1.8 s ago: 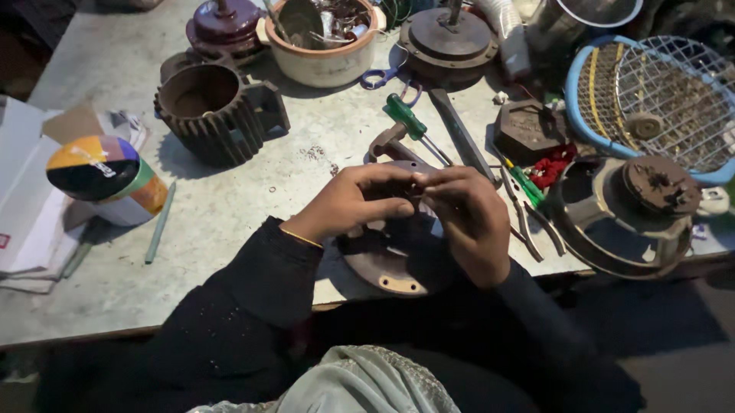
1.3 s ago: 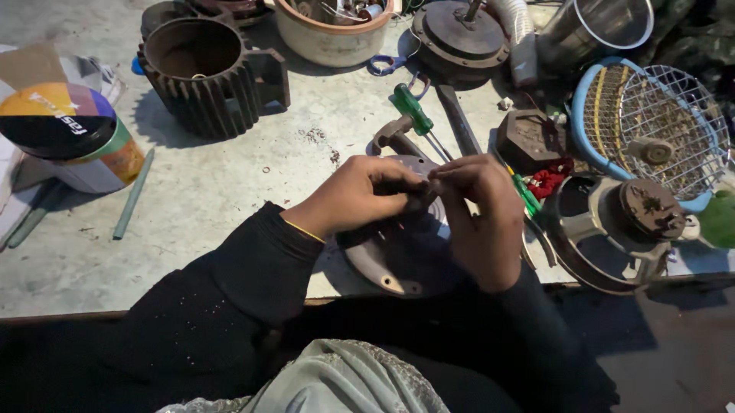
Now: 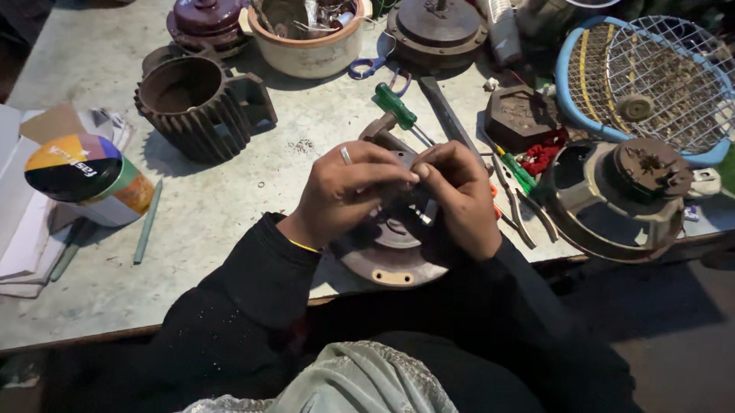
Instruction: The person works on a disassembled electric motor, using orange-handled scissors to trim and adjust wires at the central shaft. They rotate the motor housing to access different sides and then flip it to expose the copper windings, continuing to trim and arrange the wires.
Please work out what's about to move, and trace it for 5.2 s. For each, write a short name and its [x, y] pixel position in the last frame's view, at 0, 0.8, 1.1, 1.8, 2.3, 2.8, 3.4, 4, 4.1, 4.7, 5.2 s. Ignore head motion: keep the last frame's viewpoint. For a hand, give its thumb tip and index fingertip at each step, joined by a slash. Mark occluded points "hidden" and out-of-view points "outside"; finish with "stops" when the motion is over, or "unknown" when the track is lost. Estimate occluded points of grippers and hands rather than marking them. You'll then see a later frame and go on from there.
round metal fan motor with shaft and wires: [394, 229] [385, 234] [373, 238] [373, 240] [382, 231] [388, 224] [390, 225] [393, 224] [395, 221] [395, 214] [387, 212]
small dark metal ring nut: hidden hidden hidden hidden hidden [410, 171] [409, 172] [408, 173] [426, 154] [424, 125] [424, 125]
left hand: [401, 191]/[409, 174] [404, 173]/[416, 169] [398, 169]/[415, 173] [398, 167]/[415, 167] [392, 162]/[407, 166] [394, 179]/[405, 171] [395, 171]/[405, 162] [394, 171]/[403, 151] [394, 176]/[404, 149] [363, 231]/[367, 149] [329, 265]/[338, 149]
right hand: [420, 169]/[421, 168] [426, 170]/[439, 151] [406, 240]/[377, 216] [403, 237]/[380, 222] [401, 176]/[397, 165] [415, 174]/[421, 168] [410, 194]/[417, 160] [409, 184]/[420, 165] [422, 161]/[435, 147] [468, 203]/[481, 162] [440, 274]/[464, 187]

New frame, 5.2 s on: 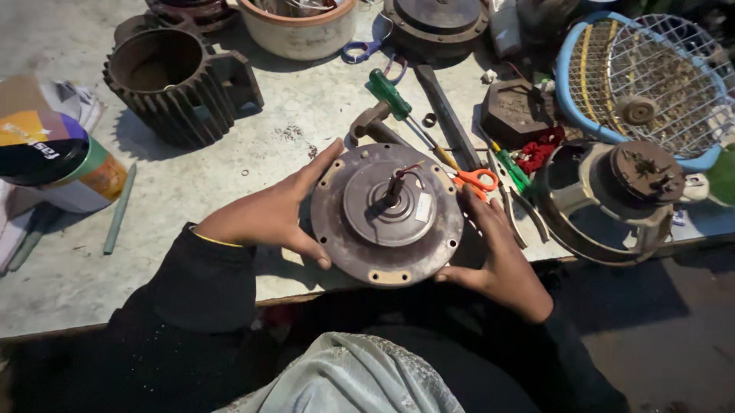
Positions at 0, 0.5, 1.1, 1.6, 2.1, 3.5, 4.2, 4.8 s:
round metal fan motor with shaft and wires: [387, 213] [387, 212] [385, 214] [337, 175] [316, 141] [322, 150] [333, 141] [334, 139]
claw hammer with dark handle: [382, 132] [382, 132] [382, 132] [382, 132] hidden [403, 145] [441, 84] [571, 3]
left hand: [323, 268]/[336, 142] [328, 264]/[336, 135] [356, 245]/[359, 146] [298, 142]/[326, 125] [290, 154]/[300, 106] [247, 111]/[268, 109] [262, 110]/[281, 137] [260, 110]/[280, 137]
right hand: [437, 278]/[467, 189] [436, 275]/[473, 185] [410, 282]/[476, 179] [337, 222]/[394, 106] [320, 133]/[337, 43] [418, 176]/[432, 159] [443, 129]/[455, 97] [532, 128]/[606, 19]

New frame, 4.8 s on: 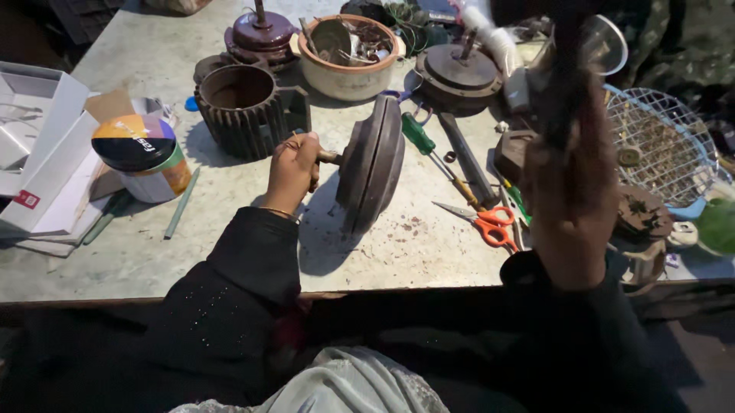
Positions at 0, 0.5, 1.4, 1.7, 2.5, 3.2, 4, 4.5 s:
round metal fan motor with shaft and wires: [370, 164] [373, 167] [374, 180] [362, 189] [332, 199] [334, 190] [350, 181] [361, 163]
claw hammer with dark handle: [563, 75] [580, 87] [453, 150] [450, 169] [493, 141] [432, 133] [453, 185] [453, 185]
left hand: [313, 135]/[324, 158] [314, 139]/[325, 161] [319, 130]/[334, 154] [307, 128]/[331, 144] [297, 129]/[310, 152] [290, 129]/[309, 148] [283, 137]/[304, 147] [366, 190]/[351, 86]
right hand: [535, 150]/[584, 83] [513, 138]/[556, 68] [448, 191]/[461, 149] [449, 217]/[461, 167] [500, 185]/[500, 151] [442, 191]/[451, 137] [380, 219]/[415, 125] [362, 204]/[384, 93]

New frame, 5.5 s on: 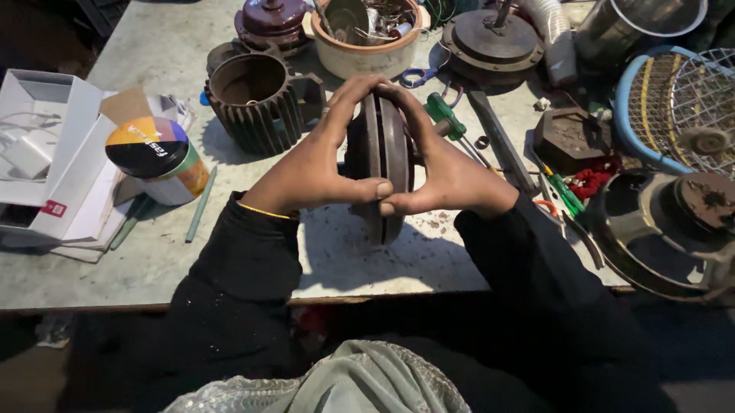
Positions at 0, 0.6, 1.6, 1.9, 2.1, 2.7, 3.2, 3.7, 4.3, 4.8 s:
round metal fan motor with shaft and wires: [379, 158] [379, 158] [385, 146] [397, 148] [403, 152] [364, 147] [396, 139] [407, 132] [398, 119] [398, 115]
left hand: [383, 195]/[376, 74] [387, 183]/[358, 71] [374, 184]/[344, 107] [398, 176]/[353, 113] [395, 160]/[370, 116] [337, 120]/[361, 94] [364, 142]/[405, 145] [391, 143]/[384, 115] [349, 124]/[363, 118] [351, 122]/[363, 116]
right hand: [386, 213]/[390, 82] [419, 166]/[389, 119] [433, 126]/[381, 130] [448, 127]/[391, 131] [451, 134]/[401, 130] [387, 162]/[400, 114] [429, 136]/[424, 99] [449, 110]/[416, 106] [438, 127]/[428, 107] [462, 162]/[460, 137]

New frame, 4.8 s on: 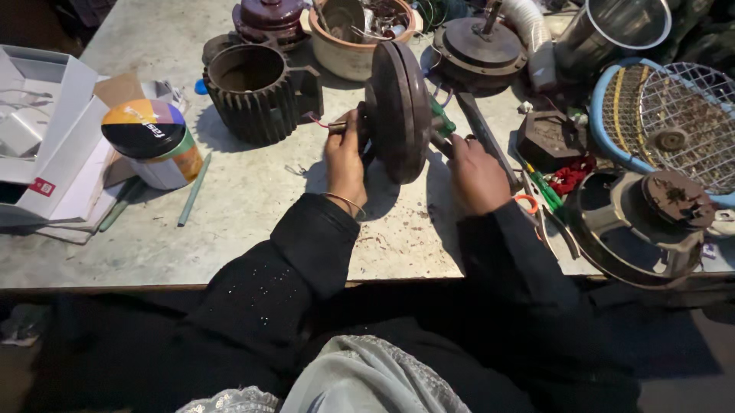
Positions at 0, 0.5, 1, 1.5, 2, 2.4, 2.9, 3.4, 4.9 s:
round metal fan motor with shaft and wires: [396, 111] [400, 114] [399, 105] [391, 100] [381, 95] [390, 104] [401, 113] [414, 105] [403, 104]
claw hammer with dark handle: [450, 151] [497, 176] [469, 152] [473, 175] [475, 181] [501, 157] [532, 172] stops
left hand: [351, 115]/[363, 110] [356, 110]/[364, 105] [354, 109]/[365, 105] [347, 105]/[360, 100] [338, 108]/[350, 107] [339, 112]/[357, 101] [389, 128]/[357, 100] [370, 98]/[279, 53] [353, 76]/[345, 63]
right hand: [454, 159]/[453, 136] [496, 210]/[504, 163] [472, 197]/[470, 164] [485, 217]/[483, 194] [479, 206]/[475, 170] [477, 155]/[469, 130] [405, 110]/[424, 47] [438, 89]/[440, 49] [458, 112]/[467, 99]

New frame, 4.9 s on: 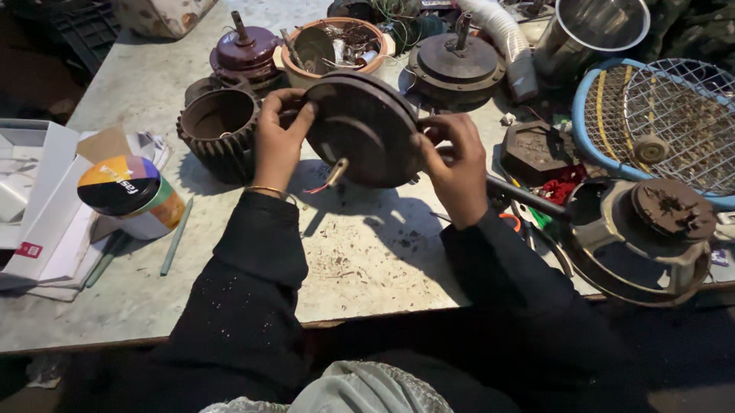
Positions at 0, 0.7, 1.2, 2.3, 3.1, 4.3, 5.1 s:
round metal fan motor with shaft and wires: [361, 131] [363, 123] [354, 157] stops
claw hammer with dark handle: [505, 189] [505, 189] [505, 189] [505, 188] [480, 161] stops
left hand: [312, 108]/[302, 96] [308, 111]/[306, 100] [303, 136]/[302, 134] [304, 143]/[300, 137] [304, 143]/[301, 137] [307, 141]/[310, 138] [304, 146]/[304, 144]
right hand: [412, 136]/[420, 121] [417, 139]/[428, 102] [409, 159]/[411, 132] [432, 165]/[414, 133] [376, 209]/[406, 117] [390, 210]/[407, 128] [383, 207]/[409, 111]

